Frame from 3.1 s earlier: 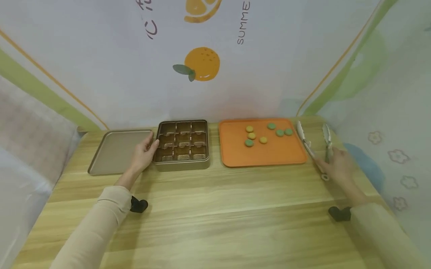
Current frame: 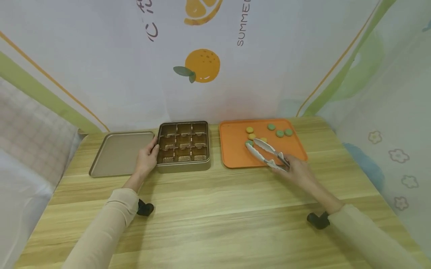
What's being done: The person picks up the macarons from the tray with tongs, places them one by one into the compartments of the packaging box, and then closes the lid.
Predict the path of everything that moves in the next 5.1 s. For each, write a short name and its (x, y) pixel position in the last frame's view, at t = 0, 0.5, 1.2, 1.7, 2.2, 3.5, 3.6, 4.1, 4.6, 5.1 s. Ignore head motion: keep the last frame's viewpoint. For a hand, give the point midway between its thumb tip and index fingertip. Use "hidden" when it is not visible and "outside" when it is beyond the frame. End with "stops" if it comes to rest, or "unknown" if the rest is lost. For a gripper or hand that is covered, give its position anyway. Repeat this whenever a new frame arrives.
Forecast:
white-tipped metal tongs: (273, 157) (271, 157) (271, 157) (271, 157) (256, 152) (222, 155) (223, 155) (240, 154) (303, 147) (311, 144)
green macaron: (250, 143) (250, 143) (250, 143) (250, 144) (231, 140) (199, 158) stops
right hand: (276, 170) (274, 169) (275, 169) (276, 169) (262, 165) (230, 164) (230, 164) (247, 166) (304, 156) (314, 156)

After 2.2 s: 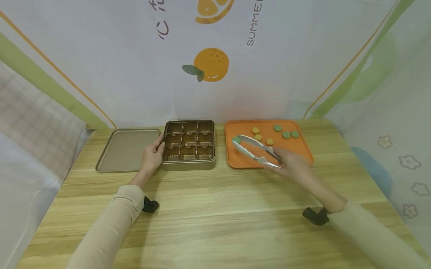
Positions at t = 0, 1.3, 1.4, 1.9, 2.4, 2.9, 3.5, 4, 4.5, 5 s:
white-tipped metal tongs: (262, 153) (229, 155) (229, 155) (246, 155) (310, 149) (318, 147) (318, 142) (319, 139) (317, 140) (319, 144)
green macaron: (236, 140) (205, 157) stops
right hand: (268, 166) (236, 164) (236, 164) (252, 167) (311, 159) (321, 159) (323, 151) (321, 143) (319, 145) (324, 152)

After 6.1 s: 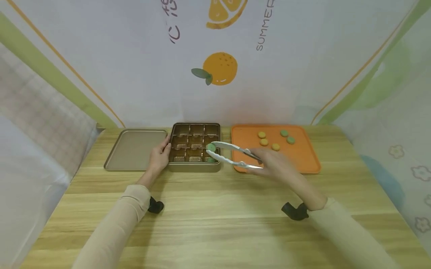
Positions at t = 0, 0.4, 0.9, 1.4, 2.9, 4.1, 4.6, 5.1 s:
white-tipped metal tongs: (239, 157) (218, 158) (219, 158) (220, 158) (314, 152) (313, 151) (288, 145) (232, 153)
green macaron: (211, 148) (195, 152) (194, 153) (194, 159) stops
green macaron: (291, 140) (291, 140) (291, 140) (291, 140) (291, 140) (293, 139) (264, 130) (206, 142)
right hand: (243, 165) (225, 165) (224, 165) (228, 168) (318, 164) (314, 158) (290, 156) (237, 164)

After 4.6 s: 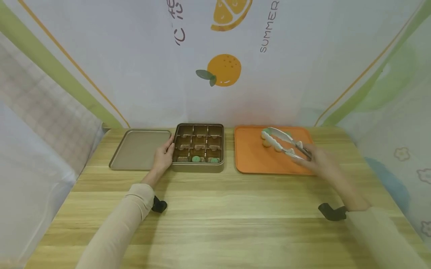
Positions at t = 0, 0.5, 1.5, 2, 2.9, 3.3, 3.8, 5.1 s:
white-tipped metal tongs: (291, 146) (235, 153) (205, 158) (216, 158) (289, 149) (302, 147) stops
green macaron: (267, 132) (208, 142) (184, 154) (183, 159) stops
right hand: (293, 157) (240, 164) (211, 166) (220, 168) (290, 159) (305, 160) (309, 157) (308, 157)

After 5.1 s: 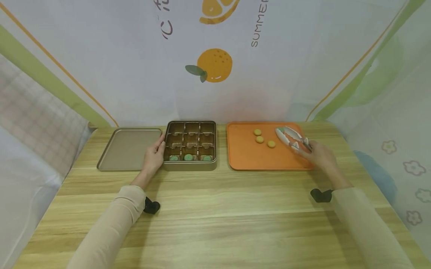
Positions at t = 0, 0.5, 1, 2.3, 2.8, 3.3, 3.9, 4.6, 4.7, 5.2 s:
white-tipped metal tongs: (298, 142) (298, 143) (299, 142) (237, 145) (229, 147) (229, 147) (237, 151) (287, 153) (292, 155) (294, 157)
green macaron: (281, 130) (282, 130) (283, 130) (212, 135) (207, 138) (207, 145) stops
right hand: (300, 153) (300, 152) (300, 151) (242, 157) (234, 157) (233, 156) (243, 162) (290, 163) (294, 165) (296, 163)

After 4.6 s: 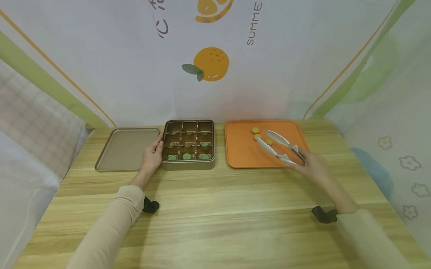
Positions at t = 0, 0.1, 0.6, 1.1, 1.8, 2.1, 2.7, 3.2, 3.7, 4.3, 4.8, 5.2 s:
white-tipped metal tongs: (285, 151) (289, 152) (291, 154) (291, 154) (288, 152) (276, 148) (237, 144) (215, 145) (213, 145) (212, 146) (220, 147) (254, 144)
yellow macaron: (269, 141) (269, 141) (269, 141) (269, 141) (265, 139) (252, 134) (211, 133) (191, 136) (189, 137) (189, 143) stops
right hand: (288, 160) (291, 162) (294, 160) (293, 162) (291, 164) (277, 154) (241, 156) (220, 154) (216, 154) (215, 155) (225, 156) (256, 154)

